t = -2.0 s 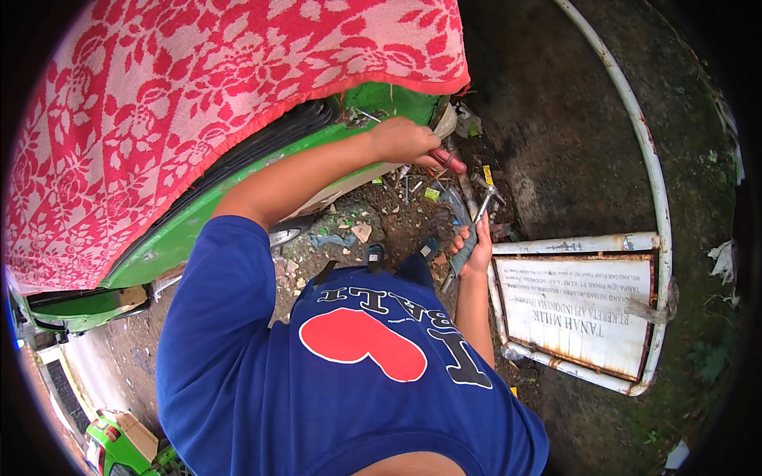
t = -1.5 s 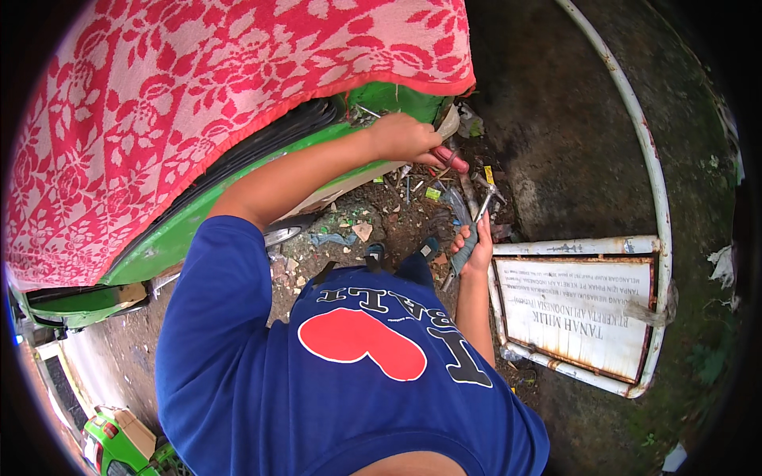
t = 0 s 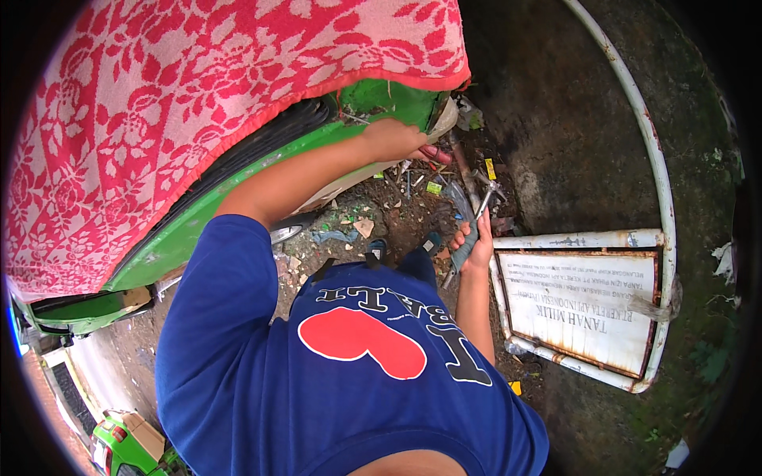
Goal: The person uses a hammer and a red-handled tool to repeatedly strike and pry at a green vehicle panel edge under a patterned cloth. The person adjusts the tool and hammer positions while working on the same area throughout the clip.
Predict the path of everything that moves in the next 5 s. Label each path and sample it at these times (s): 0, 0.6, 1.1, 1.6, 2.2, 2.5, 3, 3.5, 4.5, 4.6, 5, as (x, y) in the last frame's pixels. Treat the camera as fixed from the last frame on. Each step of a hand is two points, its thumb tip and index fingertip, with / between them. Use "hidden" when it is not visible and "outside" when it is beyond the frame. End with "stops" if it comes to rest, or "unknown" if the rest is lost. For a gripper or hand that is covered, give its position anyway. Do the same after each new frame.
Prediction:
metal hammer with gray wrapped grip: (477, 217) (475, 215) (476, 215) (490, 209) (477, 205) (462, 201) (490, 202) (464, 199) (505, 204) (507, 206) (517, 217)
red-handled screwdriver: (424, 149) (436, 154) (434, 153) (438, 147) (437, 145) (440, 136) (443, 137) (434, 132) (428, 156) (417, 160) (352, 172)
left hand: (426, 162)/(413, 144) (436, 168)/(425, 150) (434, 167)/(424, 149) (437, 162)/(426, 144) (437, 159)/(425, 142) (437, 143)/(428, 133) (436, 142)/(430, 134) (428, 137)/(423, 127) (429, 158)/(414, 148) (424, 157)/(405, 150) (376, 158)/(357, 156)
right hand: (482, 218)/(485, 203) (480, 217)/(482, 201) (481, 216)/(483, 201) (485, 212)/(491, 195) (487, 208)/(495, 190) (470, 201)/(478, 182) (487, 200)/(496, 183) (468, 198)/(476, 179) (506, 206)/(515, 187) unknown

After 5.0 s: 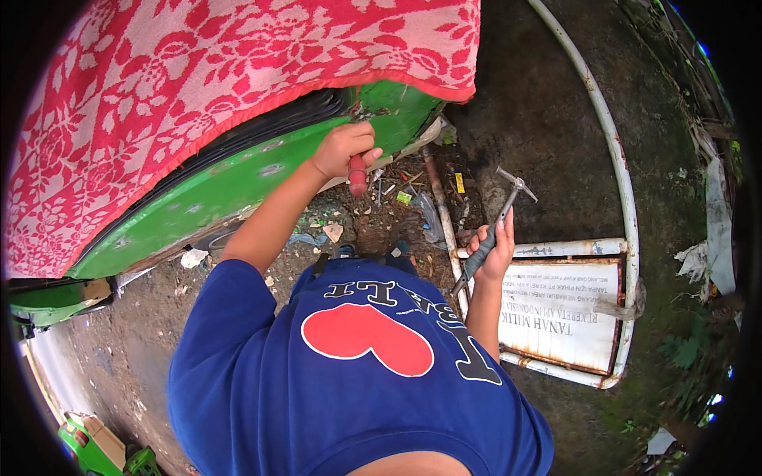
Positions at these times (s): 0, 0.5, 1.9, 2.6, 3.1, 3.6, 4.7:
metal hammer with gray wrapped grip: (499, 220) (489, 214) (482, 208) (477, 205) (483, 210) hidden (484, 200)
red-handled screwdriver: (356, 165) (297, 163) (353, 115) (370, 145) (379, 141) (376, 145) (337, 156)
left hand: (381, 155)/(363, 151) (324, 136)/(328, 139) (351, 128)/(365, 110) (370, 150)/(387, 134) (381, 149)/(398, 134) (380, 149)/(395, 136) (358, 142)/(362, 136)
right hand: (502, 223)/(509, 205) (495, 213)/(500, 194) (487, 207)/(491, 188) (481, 204)/(485, 186) (488, 210)/(492, 192) unknown

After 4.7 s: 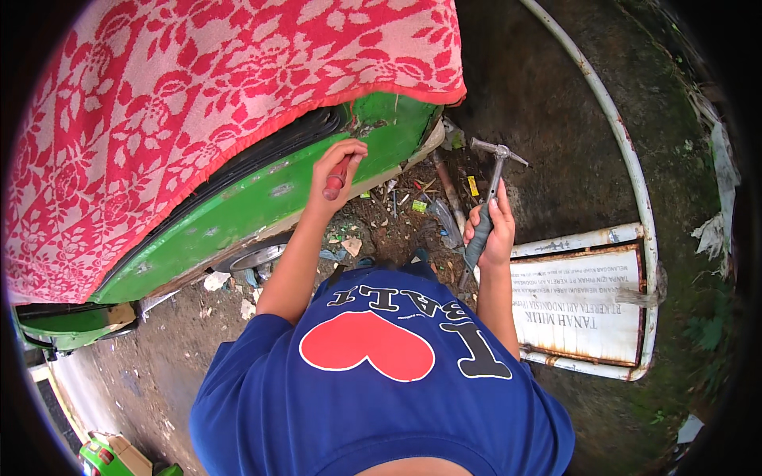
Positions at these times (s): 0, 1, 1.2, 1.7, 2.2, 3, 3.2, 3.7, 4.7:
red-handled screwdriver: (339, 171) (324, 155) (323, 173) (320, 169) (303, 158) (318, 157) (326, 158) (341, 148) (375, 79)
left hand: (358, 155)/(362, 149) (346, 146)/(334, 136) (345, 163)/(333, 156) (341, 154)/(330, 151) (329, 145)/(317, 140) (342, 143)/(329, 139) (349, 147)/(337, 141) (362, 136)/(351, 134) (384, 95)/(377, 88)

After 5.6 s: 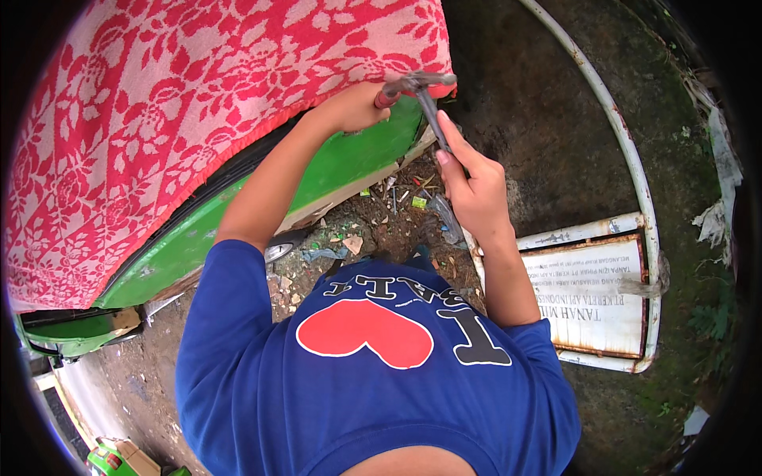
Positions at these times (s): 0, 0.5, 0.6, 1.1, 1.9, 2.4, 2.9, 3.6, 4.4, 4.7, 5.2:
metal hammer with gray wrapped grip: (442, 140) (466, 147) (466, 148) (442, 146) (471, 161) (469, 203) (472, 236) (464, 247) (414, 231) (410, 236) (369, 242)
red-handled screwdriver: (381, 101) (361, 83) (366, 85) (375, 115) (325, 114) (297, 173) (316, 228) (354, 236) (354, 217) (349, 217) (352, 207)
left hand: (387, 113)/(385, 103) (370, 95)/(362, 89) (372, 97)/(367, 90) (379, 115)/(380, 102) (349, 118)/(345, 108) (318, 180)/(312, 166) (334, 224)/(335, 217) (364, 231)/(357, 226) (365, 209)/(358, 211) (353, 215)/(351, 212) (359, 208)/(353, 206)
right hand: (443, 162)/(446, 118) (461, 162)/(468, 123) (460, 163)/(467, 124) (442, 165)/(447, 124) (464, 176)/(473, 140) (463, 213)/(472, 182) (467, 246)/(474, 215) (459, 254)/(467, 226) (410, 235)/(420, 215) (404, 240)/(414, 220) (373, 257)/(365, 237)

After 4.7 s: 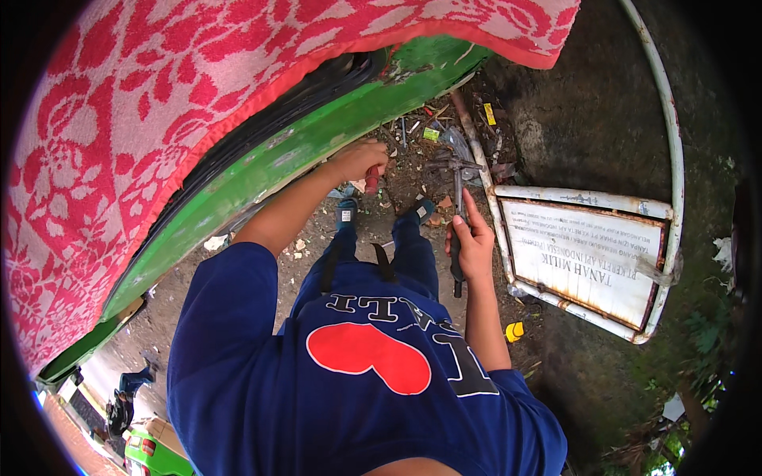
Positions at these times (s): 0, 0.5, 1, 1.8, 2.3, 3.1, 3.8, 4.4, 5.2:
metal hammer with gray wrapped grip: (458, 212) (412, 221) (406, 222) (450, 227) (470, 219) (489, 192) (469, 188) (484, 199) (483, 208)
red-handled screwdriver: (373, 174) (376, 161) (381, 151) (405, 165) (424, 153) (431, 140) (431, 137) (419, 160) (425, 152)
left hand: (377, 171)/(374, 167) (384, 163)/(377, 160) (385, 156)/(381, 152) (410, 165)/(420, 159) (427, 155)/(422, 151) (431, 149)/(426, 143) (432, 146)/(427, 140) (417, 165)/(418, 156) (425, 157)/(419, 149)
right hand: (453, 218)/(462, 191) (415, 237)/(410, 218) (406, 233)/(400, 212) (444, 235)/(454, 216) (461, 223)/(474, 205) (481, 197)/(495, 180) (460, 199)/(476, 180) (477, 207)/(491, 188) (466, 213)/(482, 194)

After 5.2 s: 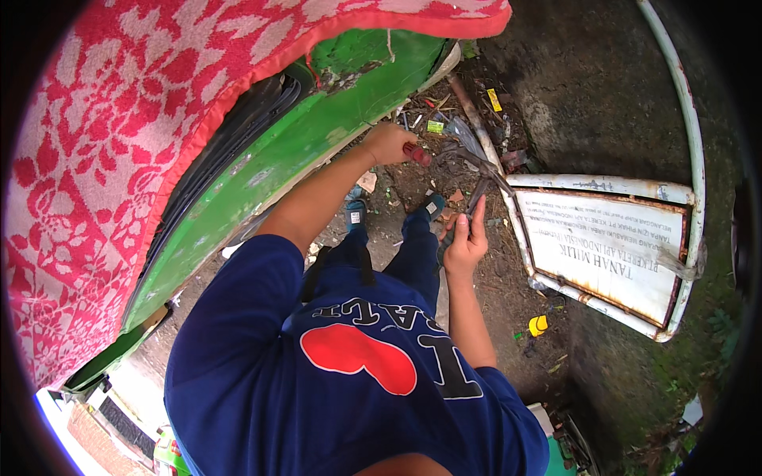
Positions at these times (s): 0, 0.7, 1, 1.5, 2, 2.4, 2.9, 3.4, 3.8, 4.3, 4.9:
metal hammer with gray wrapped grip: (472, 206) (463, 199) (467, 197) (459, 195) (468, 201) (470, 193) (459, 174) (461, 170) (484, 182) (489, 178) (478, 181)
red-handled screwdriver: (411, 150) (410, 144) (408, 144) (399, 145) (412, 150) (418, 137) (415, 129) (416, 131) (416, 132) (417, 126) (404, 136)
left hand: (412, 155)/(404, 147) (414, 151)/(404, 145) (411, 150)/(403, 145) (401, 149)/(392, 142) (413, 155)/(408, 147) (420, 145)/(412, 139) (418, 139)/(416, 134) (420, 139)/(410, 135) (423, 139)/(412, 136) (421, 134)/(416, 129) (413, 143)/(399, 140)
right hand: (452, 213)/(469, 190) (454, 209)/(468, 187) (451, 210)/(467, 189) (449, 207)/(465, 187) (458, 214)/(476, 192) (467, 200)/(479, 178) (461, 187)/(473, 165) (460, 187)/(474, 166) (465, 184)/(481, 163) (482, 186)/(497, 165) (467, 191)/(481, 170)

